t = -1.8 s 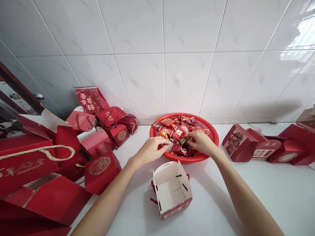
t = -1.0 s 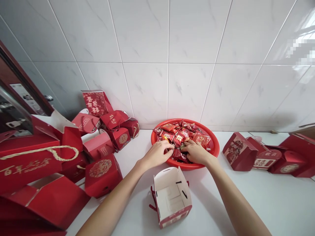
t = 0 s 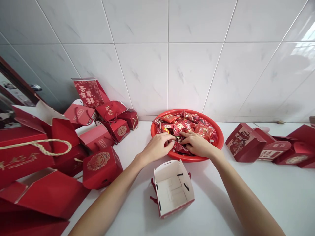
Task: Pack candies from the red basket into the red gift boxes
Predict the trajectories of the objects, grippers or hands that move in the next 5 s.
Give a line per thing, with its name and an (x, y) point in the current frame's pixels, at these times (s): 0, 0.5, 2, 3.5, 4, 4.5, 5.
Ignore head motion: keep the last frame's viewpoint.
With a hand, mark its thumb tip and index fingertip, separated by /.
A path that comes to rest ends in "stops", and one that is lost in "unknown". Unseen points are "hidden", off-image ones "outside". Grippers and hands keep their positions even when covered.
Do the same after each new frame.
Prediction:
dark red candy packet with white heart label: hidden hidden hidden (192, 129) (185, 128) (179, 132) (177, 134)
left hand: (173, 141)/(177, 141) (173, 141)/(177, 137) (175, 141)/(170, 148) (174, 138)/(169, 147) (175, 137)/(171, 146) (174, 137)/(174, 141) (173, 134)/(172, 139)
right hand: (189, 145)/(179, 147) (183, 136)/(179, 133) (201, 138)/(193, 137) (192, 131)/(193, 128) (186, 131)/(189, 128) (180, 134)/(185, 134) (179, 135)/(180, 134)

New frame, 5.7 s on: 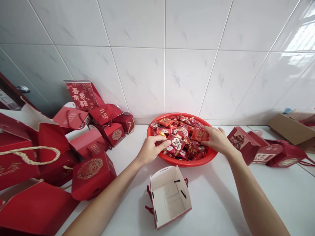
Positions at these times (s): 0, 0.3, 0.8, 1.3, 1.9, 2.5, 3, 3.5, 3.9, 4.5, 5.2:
large orange-red packet with gold lettering: (200, 134) (196, 131) (194, 129) (189, 131) (182, 132) (180, 136) (179, 135) (178, 133) (177, 130) stops
left hand: (171, 141)/(169, 147) (172, 141)/(170, 147) (172, 141)/(170, 146) (172, 142)/(170, 148) (172, 143)/(171, 146) (169, 141)/(170, 146) (172, 142)/(170, 148) (170, 139)/(168, 146) (169, 137)/(168, 144) (166, 134)/(165, 142) (167, 134)/(166, 141)
right hand: (202, 140)/(198, 128) (200, 138)/(194, 125) (196, 136)/(193, 124) (192, 133)/(196, 129) (185, 135)/(184, 128) (181, 137)/(182, 133) (181, 138)/(181, 132) (182, 137)/(175, 134) (186, 132)/(180, 131) (197, 139)/(194, 137) (198, 147)/(193, 147)

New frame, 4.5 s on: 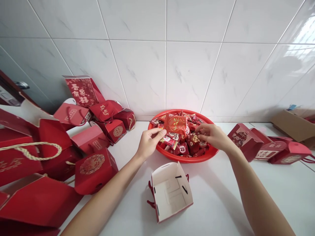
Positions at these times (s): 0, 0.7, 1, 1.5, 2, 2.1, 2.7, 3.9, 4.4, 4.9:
right hand: (198, 136)/(195, 134) (199, 144)/(194, 143) (195, 153)/(192, 145) (189, 136)/(188, 137) (187, 137)/(178, 132) (190, 133)/(182, 126) (192, 150)/(187, 151) (194, 154)/(186, 158) (192, 155)/(187, 148) (188, 153)/(184, 147)

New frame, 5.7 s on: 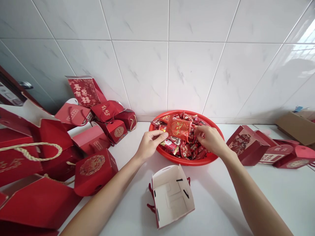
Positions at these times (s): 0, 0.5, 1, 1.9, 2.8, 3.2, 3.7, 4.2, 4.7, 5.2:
open red gift box with white interior and cord handles: (172, 196) (172, 196) (172, 196) (172, 196) (172, 196) (172, 196) (172, 196) (172, 196) (173, 205) (175, 206)
large orange-red packet with gold lettering: (180, 128) (177, 125) (177, 125) (178, 125) (177, 126) (177, 127) (184, 133) (179, 168) (173, 203) (173, 206)
dark red candy packet with white heart label: (175, 140) (174, 137) (174, 137) (174, 138) (174, 138) (174, 139) (173, 146) (159, 133) (162, 137) (166, 144)
pink-red candy with gold ends and white logo: (171, 145) (169, 142) (169, 142) (169, 143) (169, 144) (169, 144) (164, 152) (151, 143) (153, 147) (156, 153)
left hand: (170, 133)/(168, 141) (170, 131)/(167, 138) (169, 132)/(167, 137) (169, 132)/(167, 138) (169, 132)/(168, 138) (169, 132)/(167, 140) (168, 137)/(163, 145) (153, 128)/(151, 137) (156, 131)/(155, 138) (161, 135)/(158, 143)
right hand: (200, 136)/(194, 137) (181, 156)/(176, 148) (201, 143)/(196, 139) (184, 157)/(176, 155) (191, 153)/(189, 158) (196, 121)/(196, 125) (195, 128)/(197, 131) unknown

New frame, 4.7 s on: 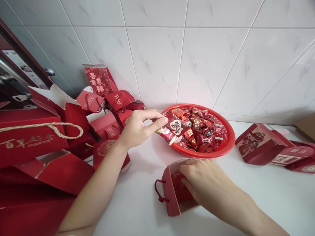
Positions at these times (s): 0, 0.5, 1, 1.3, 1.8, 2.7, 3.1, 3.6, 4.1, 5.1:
open red gift box with white interior and cord handles: (181, 189) (185, 189) (185, 189) (185, 189) (185, 189) (184, 189) (182, 190) (182, 190) (182, 192) (185, 197)
dark red candy packet with white heart label: (175, 125) (179, 131) (200, 145) (208, 149) (206, 157) (197, 178) (172, 187) stops
pink-red candy with gold ends and white logo: (167, 134) (170, 139) (183, 154) (186, 179) (177, 207) stops
small red wrapped candy: hidden (220, 155) (226, 144) (235, 146) (229, 151) (226, 171) (216, 168) (203, 164) (192, 157) (183, 184)
left hand: (169, 119)/(167, 127) (174, 123)/(170, 132) (184, 144)/(187, 147) (186, 174)/(202, 180) (182, 176)/(179, 187) (179, 167)/(176, 160) (174, 167)/(169, 168) (174, 169)/(173, 170) (190, 152)/(187, 157) (173, 169)/(166, 180)
right hand: (196, 186)/(186, 193) (195, 152)/(201, 160) (203, 144)/(210, 153) (209, 150)/(217, 156) (204, 155)/(212, 164) (203, 176)/(212, 187) (184, 186)/(185, 199) (203, 167)/(190, 166) (191, 162)/(188, 147) (193, 183)/(192, 198)

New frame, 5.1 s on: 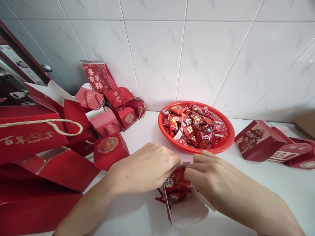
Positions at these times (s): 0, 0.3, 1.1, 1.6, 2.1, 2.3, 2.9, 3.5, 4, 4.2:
open red gift box with white interior and cord handles: (185, 192) (183, 192) (183, 194) (182, 192) (184, 190) (182, 189) (184, 189) (187, 186) (188, 186) (186, 189)
small red wrapped candy: (183, 180) (181, 184) (181, 188) (185, 191) (189, 193) stops
right hand: (193, 178)/(191, 193) (187, 183)/(186, 193) (189, 195)/(194, 200) (194, 191)/(200, 204) (199, 178)/(198, 196) (198, 197)/(193, 214) (188, 181)/(186, 191) (205, 178)/(203, 182) (204, 177)/(201, 183) (198, 180)/(189, 182)

